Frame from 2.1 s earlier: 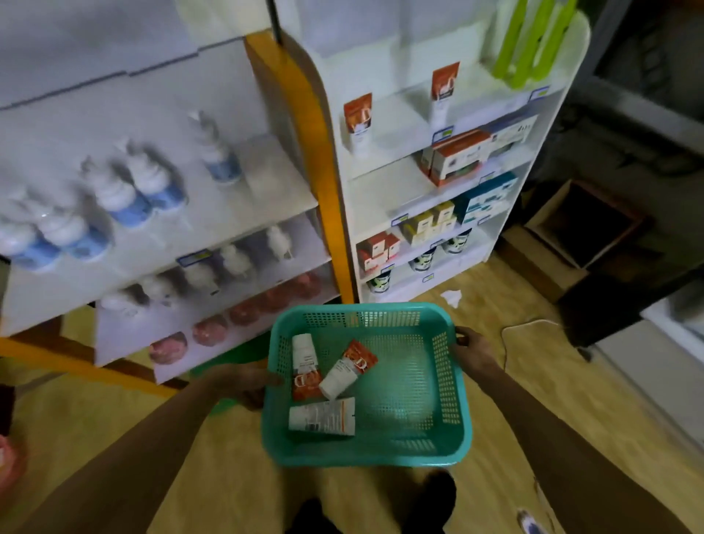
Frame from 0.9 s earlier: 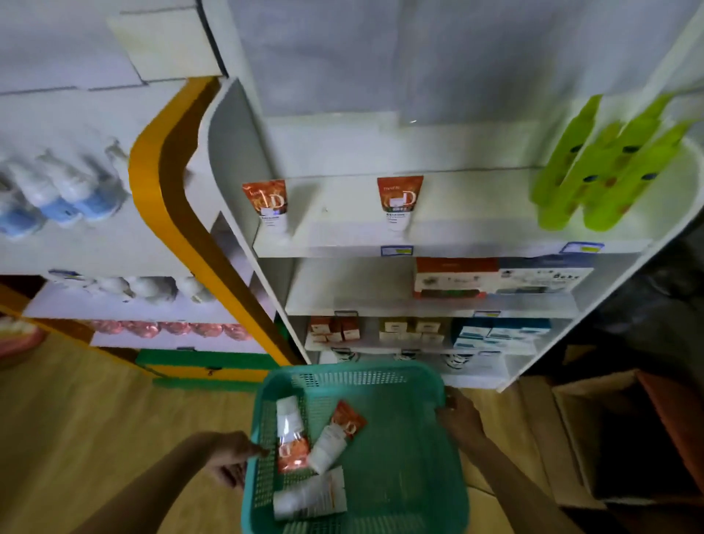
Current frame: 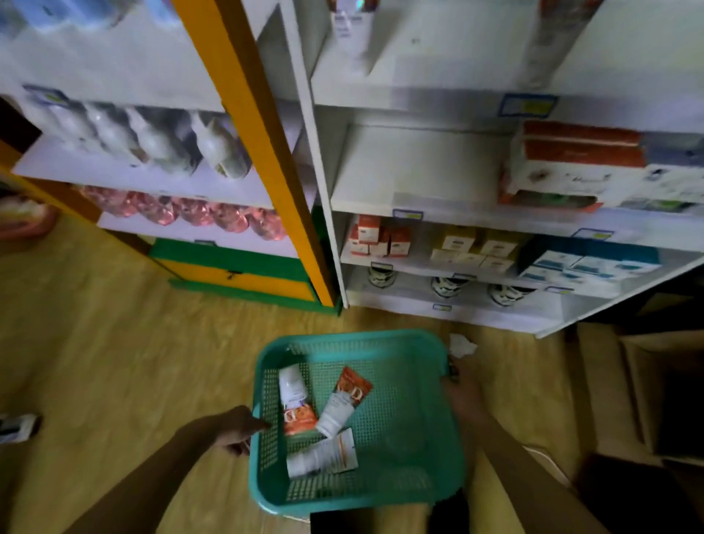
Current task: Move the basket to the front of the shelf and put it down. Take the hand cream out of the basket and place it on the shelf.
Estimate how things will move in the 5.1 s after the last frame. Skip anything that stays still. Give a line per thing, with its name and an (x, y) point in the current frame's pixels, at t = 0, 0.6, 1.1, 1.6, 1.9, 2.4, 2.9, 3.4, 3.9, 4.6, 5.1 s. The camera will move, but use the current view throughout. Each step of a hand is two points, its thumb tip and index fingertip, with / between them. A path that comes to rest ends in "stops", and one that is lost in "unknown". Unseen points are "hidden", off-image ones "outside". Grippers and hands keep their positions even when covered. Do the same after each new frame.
green plastic basket: (356, 421) (310, 377) (306, 326) (311, 322) (323, 322) (356, 317) stops
orange and white hand cream tube: (296, 401) (296, 401) (296, 401) (296, 401) (296, 401) (311, 344) (314, 349) (329, 340) (351, 273) (362, 28) outside
orange and white hand cream tube: (343, 402) (343, 402) (343, 402) (343, 402) (343, 402) (342, 361) (343, 361) (380, 359) (418, 299) (525, 181) (673, 86)
left hand: (266, 424)/(259, 441) (270, 405)/(263, 419) (272, 386)/(268, 394) (284, 360)/(279, 367) (297, 352)/(293, 357) (316, 337)/(308, 336) (323, 341)/(314, 333) (334, 325)/(325, 329) (346, 257)/(345, 273) (381, 107)/(399, 102) (476, 11)/outside
right hand: (435, 373)/(431, 367) (395, 367)/(394, 368) (370, 343)/(370, 345) (372, 343)/(371, 340) (378, 341)/(381, 335) (338, 347)/(339, 350) (330, 351)/(335, 352) (365, 349)/(366, 350) (397, 298)/(407, 295) (515, 165)/(543, 145) (675, 67)/outside

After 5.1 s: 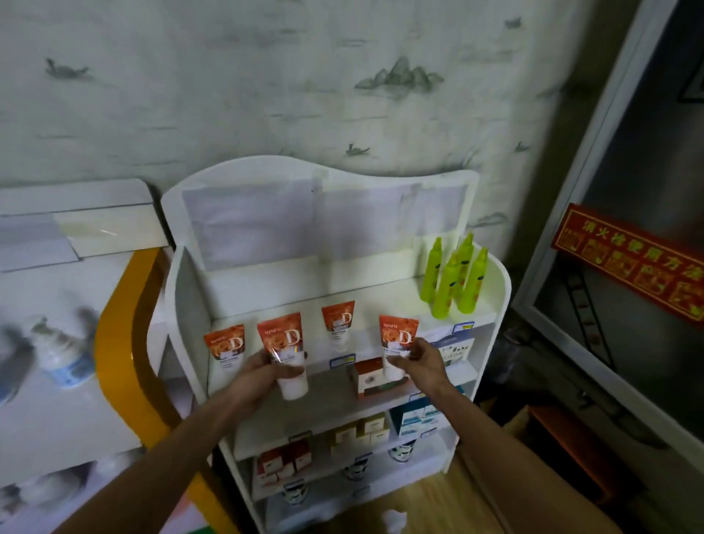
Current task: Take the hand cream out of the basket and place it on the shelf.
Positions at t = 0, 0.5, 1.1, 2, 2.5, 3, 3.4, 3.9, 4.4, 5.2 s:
orange and white hand cream tube: (286, 353) (331, 310) (325, 314) (301, 336) (298, 351) (294, 361) (323, 364) (386, 325) (377, 312) (376, 312)
orange and white hand cream tube: (396, 346) (419, 308) (416, 305) (404, 306) stops
left hand: (299, 378)/(298, 355) (321, 344)/(316, 326) (316, 345)/(310, 330) (303, 359)/(297, 344) (295, 356)/(296, 354) (287, 359)/(291, 359) (287, 350)/(287, 358) (315, 352)/(305, 348) (335, 340)/(322, 330) (339, 337)/(331, 329)
right hand: (385, 361)/(399, 352) (413, 322)/(418, 310) (417, 321)/(417, 307) (407, 342)/(413, 330) (308, 380)/(308, 366) (299, 386)/(299, 369) (320, 390)/(320, 373) (382, 345)/(384, 326) (375, 332)/(373, 317) (373, 331)/(376, 320)

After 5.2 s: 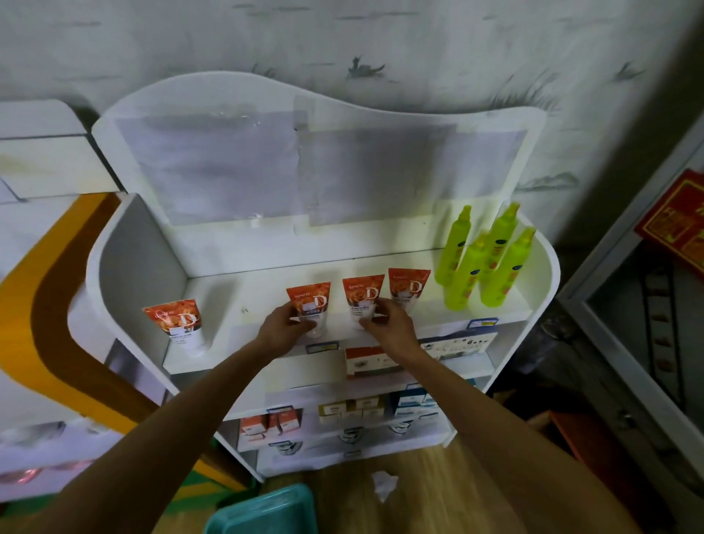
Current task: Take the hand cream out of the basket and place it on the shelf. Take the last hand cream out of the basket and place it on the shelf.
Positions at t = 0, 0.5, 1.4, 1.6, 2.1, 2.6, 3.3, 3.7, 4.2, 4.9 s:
orange and white hand cream tube: hidden hidden hidden outside outside outside outside outside outside (198, 488)
left hand: (316, 322)/(311, 309) (316, 321)/(311, 307) (309, 319)/(295, 308) (273, 345)/(271, 336) (187, 512)/(189, 517) outside outside outside outside (190, 479)/(196, 462)
right hand: (360, 320)/(368, 305) (356, 320)/(368, 307) (361, 323)/(376, 306) (364, 350)/(371, 340) (271, 506)/(286, 498) outside outside outside (264, 529)/(259, 533) (252, 476)/(248, 474)

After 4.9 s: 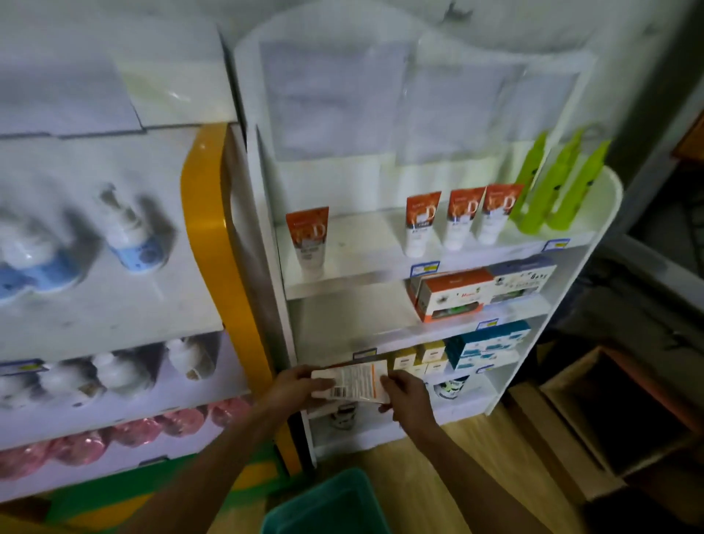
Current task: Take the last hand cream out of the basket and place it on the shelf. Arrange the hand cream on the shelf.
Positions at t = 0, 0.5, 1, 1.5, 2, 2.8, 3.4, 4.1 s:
orange and white hand cream tube: (351, 382) (376, 190) (398, 113) (393, 185) (372, 222) (361, 223) stops
left hand: (332, 383)/(330, 372) (343, 181)/(340, 186) (407, 152)/(375, 114) (394, 206)/(375, 208) (376, 240)/(372, 240) (322, 267)/(307, 270) (325, 244)/(305, 245) (335, 236)/(320, 233)
right hand: (387, 379)/(380, 380) (418, 166)/(411, 195) (415, 87)/(417, 90) (398, 165)/(392, 161) (378, 209)/(372, 200) (368, 209)/(362, 203) (374, 210)/(366, 206) (412, 185)/(406, 168)

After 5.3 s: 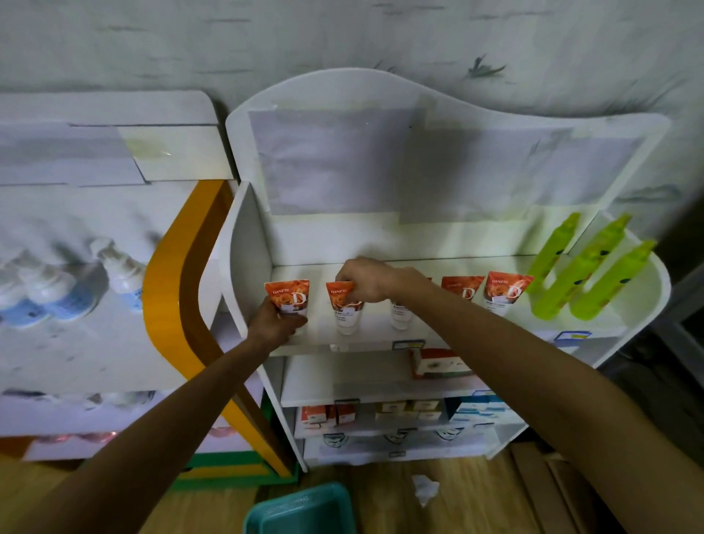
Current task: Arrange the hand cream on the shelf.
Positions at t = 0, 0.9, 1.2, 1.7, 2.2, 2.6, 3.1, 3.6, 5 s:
left hand: (309, 316)/(293, 300) (333, 338)/(325, 341) (353, 325)/(330, 311) (355, 322)/(342, 315) (358, 319)/(347, 307) (358, 324)/(351, 311) (360, 320)/(346, 308) (366, 316)/(356, 306) (364, 322)/(350, 308)
right hand: (346, 304)/(347, 298) (438, 284)/(440, 266) (454, 300)/(458, 291) (458, 304)/(455, 293) (400, 303)/(402, 287) (403, 309)/(402, 291) (472, 271)/(477, 240) (492, 313)/(501, 298) (486, 320)/(495, 305)

